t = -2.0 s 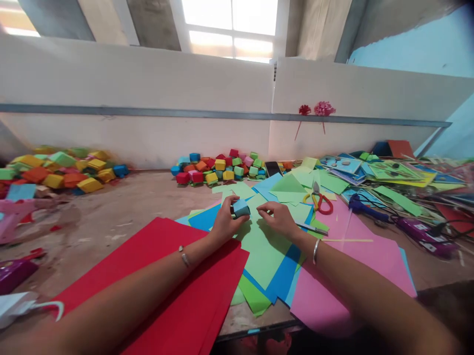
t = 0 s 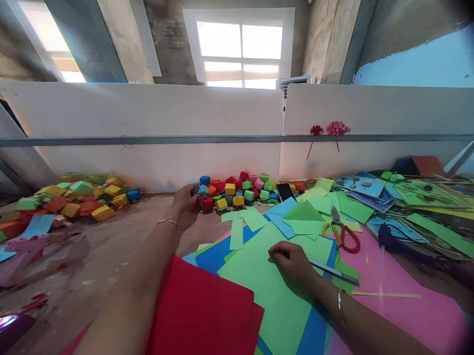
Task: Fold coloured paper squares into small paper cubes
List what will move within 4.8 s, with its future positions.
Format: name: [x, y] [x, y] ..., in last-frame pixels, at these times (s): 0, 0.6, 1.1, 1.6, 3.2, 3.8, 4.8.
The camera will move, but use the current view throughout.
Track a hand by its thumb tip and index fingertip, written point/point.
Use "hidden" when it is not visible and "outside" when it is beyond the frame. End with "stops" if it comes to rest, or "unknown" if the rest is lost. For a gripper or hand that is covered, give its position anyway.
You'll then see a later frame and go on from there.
left hand: [200, 194]/[202, 185] [200, 195]/[203, 184] [178, 188]/[174, 187] [219, 194]/[215, 197] unknown
right hand: [274, 254]/[268, 256] [274, 253]/[268, 255] [273, 257]/[266, 259] [270, 266]/[267, 267] [267, 267]/[266, 269] [293, 317]/[294, 323] [346, 256]/[335, 249]

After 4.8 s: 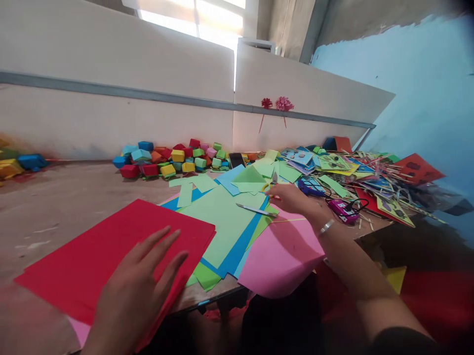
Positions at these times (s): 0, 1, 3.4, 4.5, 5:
light green paper square: [249, 177] [253, 154] [214, 195] [228, 195] [223, 192]
left hand: [180, 253]/[179, 233] [214, 224]/[209, 209] [151, 179]/[156, 185] [156, 171]/[165, 180] [163, 171]/[165, 182]
right hand: [270, 201]/[265, 198] [261, 157]/[264, 155] [223, 189]/[223, 186] [235, 187]/[237, 188] [237, 188]/[227, 177]

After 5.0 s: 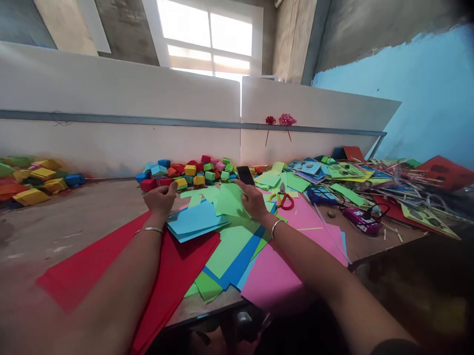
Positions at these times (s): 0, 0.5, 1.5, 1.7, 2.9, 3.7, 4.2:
light green paper square: [230, 201] [219, 198] [219, 204] [221, 201] [231, 203] [236, 199] [240, 202]
right hand: [244, 197]/[233, 186] [237, 205]/[225, 189] [228, 204]/[233, 208] [230, 202]/[236, 206] [233, 198]/[233, 200] [244, 188]/[242, 192] [244, 191]/[244, 193]

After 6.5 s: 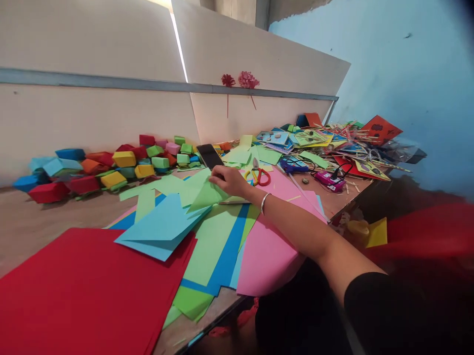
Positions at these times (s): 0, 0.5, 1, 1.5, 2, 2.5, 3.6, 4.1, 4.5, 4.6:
right hand: [206, 178]/[210, 181] [205, 176]/[209, 179] [205, 171]/[206, 173] [204, 178]/[207, 179] [206, 177]/[207, 178] [201, 183]/[203, 183] [204, 210]/[213, 200] [216, 200]/[219, 197] [220, 197]/[216, 195] [221, 197]/[216, 194]

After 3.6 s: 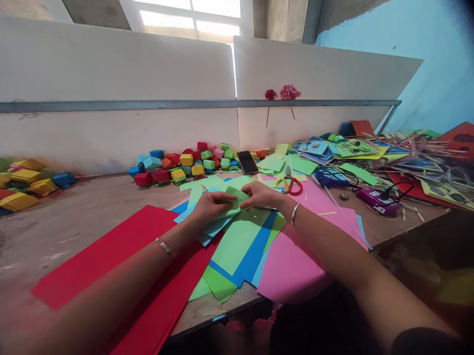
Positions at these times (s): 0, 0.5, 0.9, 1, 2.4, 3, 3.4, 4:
left hand: [238, 205]/[237, 201] [235, 203]/[232, 199] [233, 200]/[230, 197] [233, 201]/[231, 195] [232, 213]/[236, 211] [231, 213]/[239, 212] [226, 217]/[224, 225] [204, 227]/[207, 234]
right hand: [239, 209]/[248, 201] [250, 202]/[253, 200] [254, 199]/[251, 197] [255, 199]/[251, 196] [247, 214]/[239, 215] [256, 212]/[249, 214] [259, 212]/[258, 207] [266, 209]/[260, 208]

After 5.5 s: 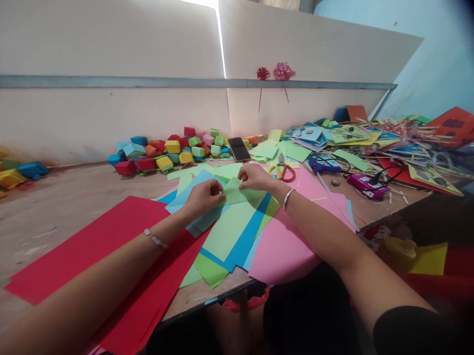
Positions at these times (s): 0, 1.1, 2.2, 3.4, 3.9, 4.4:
light green paper square: [235, 191] [227, 178] [220, 170] [228, 180] [231, 194] [231, 195]
left hand: [225, 195]/[221, 194] [221, 182]/[213, 172] [211, 178]/[210, 180] [215, 180]/[218, 179] [220, 188]/[222, 187] [221, 193]/[224, 196]
right hand: [240, 189]/[239, 181] [236, 180]/[235, 173] [234, 179]/[226, 164] [234, 171]/[234, 173] [240, 184]/[239, 187] [240, 191]/[239, 190]

